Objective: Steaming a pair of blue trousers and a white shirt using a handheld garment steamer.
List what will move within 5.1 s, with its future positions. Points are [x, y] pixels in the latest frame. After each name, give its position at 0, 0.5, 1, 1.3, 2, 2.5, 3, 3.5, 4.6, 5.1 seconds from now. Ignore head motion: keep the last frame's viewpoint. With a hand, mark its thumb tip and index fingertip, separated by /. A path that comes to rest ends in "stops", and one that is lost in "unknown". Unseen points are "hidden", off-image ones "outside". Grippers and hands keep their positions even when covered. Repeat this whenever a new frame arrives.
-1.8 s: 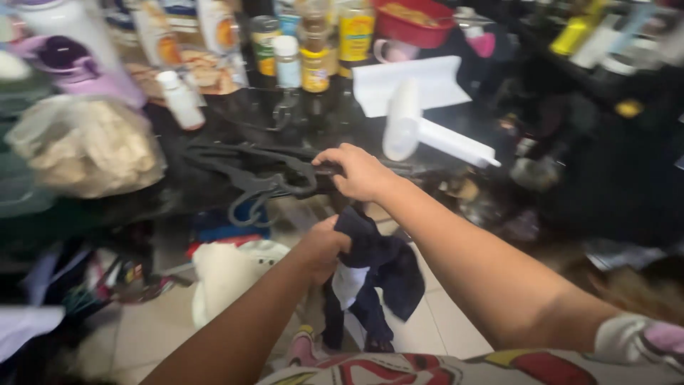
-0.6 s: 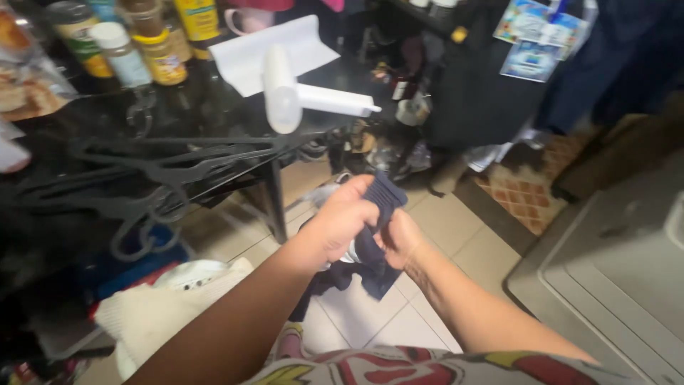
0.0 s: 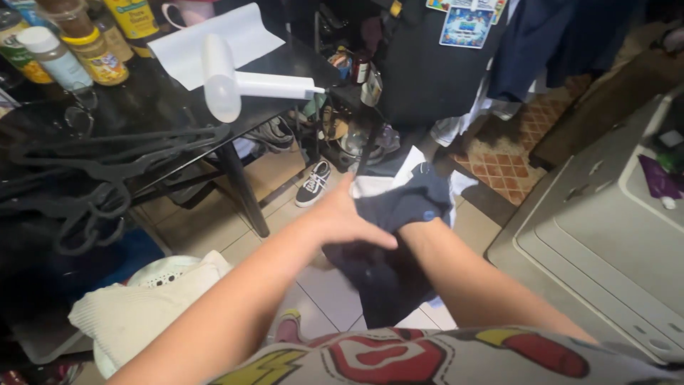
navy blue trousers: [393, 241] [420, 234] [424, 223] [434, 215] [452, 214] [453, 231] [466, 220] [443, 222] [346, 218] [350, 217]
left hand: [387, 240]/[352, 170] [443, 197]/[450, 185] [444, 207]/[422, 182] [482, 197]/[475, 177] [484, 209]/[493, 184] [485, 282]/[483, 270] [503, 246]/[477, 240] [460, 245]/[457, 218] [255, 180]/[267, 179] [351, 180]/[359, 179]
right hand: [365, 170]/[357, 168] [424, 173]/[411, 174] [443, 140]/[426, 144] [441, 159]/[425, 162] [425, 189]/[414, 190] [396, 224]/[388, 222] [379, 229]/[375, 225] [355, 231]/[353, 224] [551, 207]/[563, 206] [368, 241]/[370, 195]

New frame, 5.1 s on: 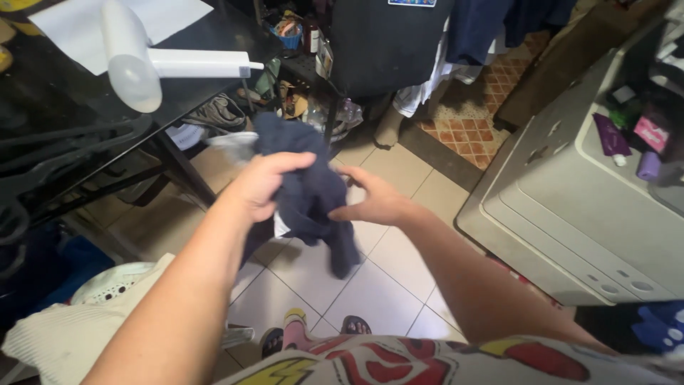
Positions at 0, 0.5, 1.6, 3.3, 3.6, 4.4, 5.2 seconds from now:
navy blue trousers: [308, 192] [334, 226] [326, 246] [383, 206] [381, 208] [337, 246] [344, 214]
left hand: [305, 153]/[315, 152] [287, 204]/[272, 215] [344, 176]/[351, 181] [372, 169]/[372, 152] [399, 214]/[390, 165] [333, 162]/[359, 172] [350, 192]/[362, 202]
right hand: [334, 216]/[335, 169] [349, 178]/[345, 181] [346, 238]/[339, 232] [376, 152]/[371, 156] [387, 216]/[387, 189] [341, 228]/[335, 222] [368, 170]/[351, 176]

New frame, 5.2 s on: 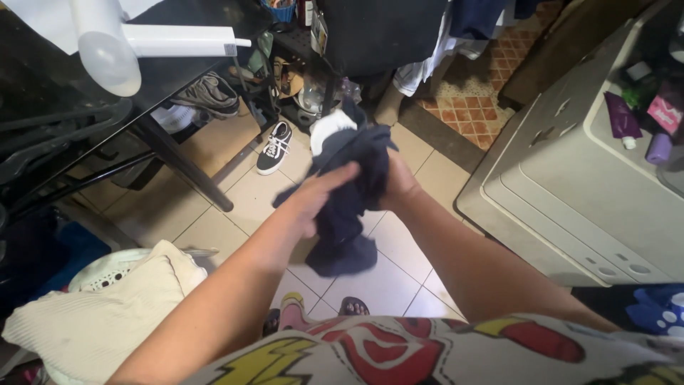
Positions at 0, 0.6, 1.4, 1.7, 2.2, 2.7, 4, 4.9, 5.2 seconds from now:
navy blue trousers: [347, 192] [349, 186] [322, 191] [321, 171] [316, 175] [323, 197] [304, 183] [329, 201] [328, 203]
left hand: [353, 169]/[366, 180] [350, 144]/[356, 141] [306, 129]/[329, 137] [306, 122]/[335, 137] [319, 130]/[328, 139] [341, 152]/[350, 166] [280, 149]/[301, 157] [313, 156]/[333, 169] [302, 142]/[336, 160]
right hand: [371, 146]/[353, 153] [353, 167]/[350, 166] [334, 152]/[332, 156] [357, 112]/[351, 115] [346, 139]/[343, 141] [343, 142]/[341, 130] [375, 133]/[359, 132] [346, 159]/[353, 174] [343, 168]/[344, 175]

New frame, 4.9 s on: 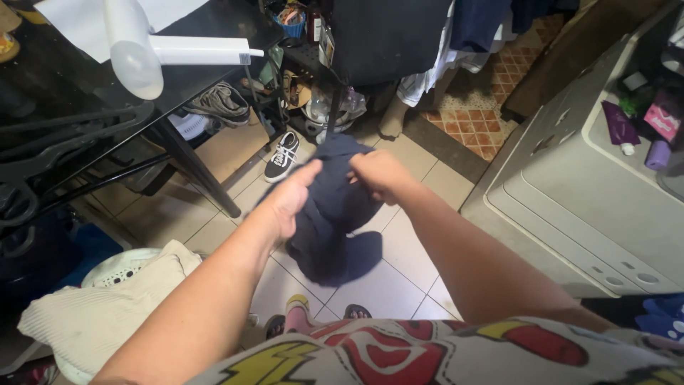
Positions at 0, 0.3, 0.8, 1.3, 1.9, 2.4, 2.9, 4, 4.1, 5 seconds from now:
navy blue trousers: [331, 209] [330, 211] [319, 203] [314, 203] [325, 211] [312, 205] [276, 193] [330, 219] [322, 218] [320, 226]
left hand: [317, 164]/[336, 178] [306, 150]/[339, 168] [283, 144]/[324, 157] [318, 160]/[333, 168] [304, 163]/[329, 173] [294, 158]/[317, 170] [190, 196]/[190, 214] [316, 210]/[310, 210] [313, 204]/[310, 202] [317, 202]/[319, 203]
right hand: [349, 168]/[355, 183] [345, 177]/[346, 184] [329, 169]/[341, 173] [329, 177]/[320, 172] [341, 195]/[332, 191] [347, 159]/[344, 171] [452, 119]/[439, 121] [381, 150]/[384, 160] [380, 152]/[382, 160] [329, 191]/[336, 180]

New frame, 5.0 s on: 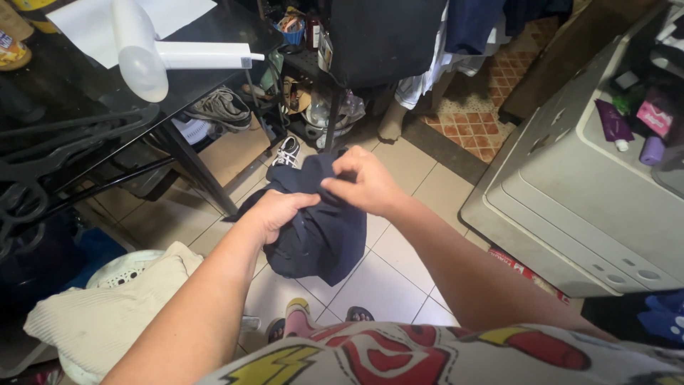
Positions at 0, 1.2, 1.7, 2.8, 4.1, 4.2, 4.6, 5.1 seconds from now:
navy blue trousers: [318, 222] [335, 198] [373, 217] [360, 203] [361, 233] [363, 245] [381, 194] [416, 200]
left hand: [316, 199]/[317, 200] [327, 119]/[341, 136] [352, 188]/[325, 158] [293, 123]/[302, 107] [288, 178]/[295, 177] [281, 186]/[292, 177] [336, 177]/[334, 146] [348, 198]/[349, 182]
right hand: [327, 188]/[334, 178] [368, 172]/[367, 160] [372, 143]/[370, 144] [430, 190]/[424, 186] [442, 190]/[430, 186] [442, 199]/[430, 199] [435, 153]/[422, 144] [456, 156]/[463, 166]

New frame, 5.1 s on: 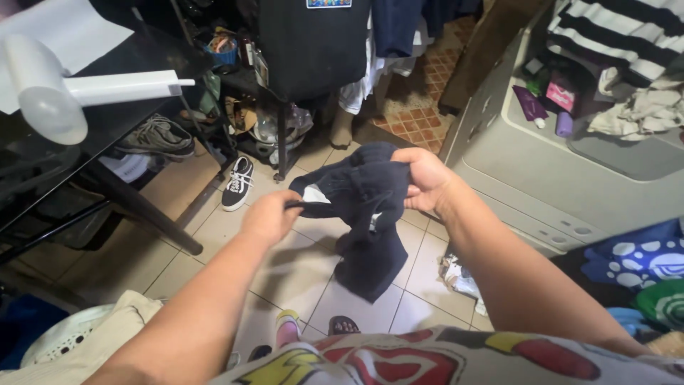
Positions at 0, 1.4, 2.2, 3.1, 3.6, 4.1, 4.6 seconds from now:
navy blue trousers: [363, 209] [300, 261] [313, 257] [303, 260] [307, 263] [315, 261] [307, 264]
left hand: [299, 217]/[298, 201] [324, 195]/[324, 199] [296, 210]/[305, 203] [305, 200]/[314, 196] [307, 200]/[320, 201] [311, 210]/[316, 202] [308, 208]/[312, 202]
right hand: [392, 161]/[398, 170] [320, 215]/[320, 203] [321, 199]/[318, 194] [320, 205]/[314, 198] [318, 196]/[313, 192] [317, 202]/[315, 199] [317, 205]/[312, 204]

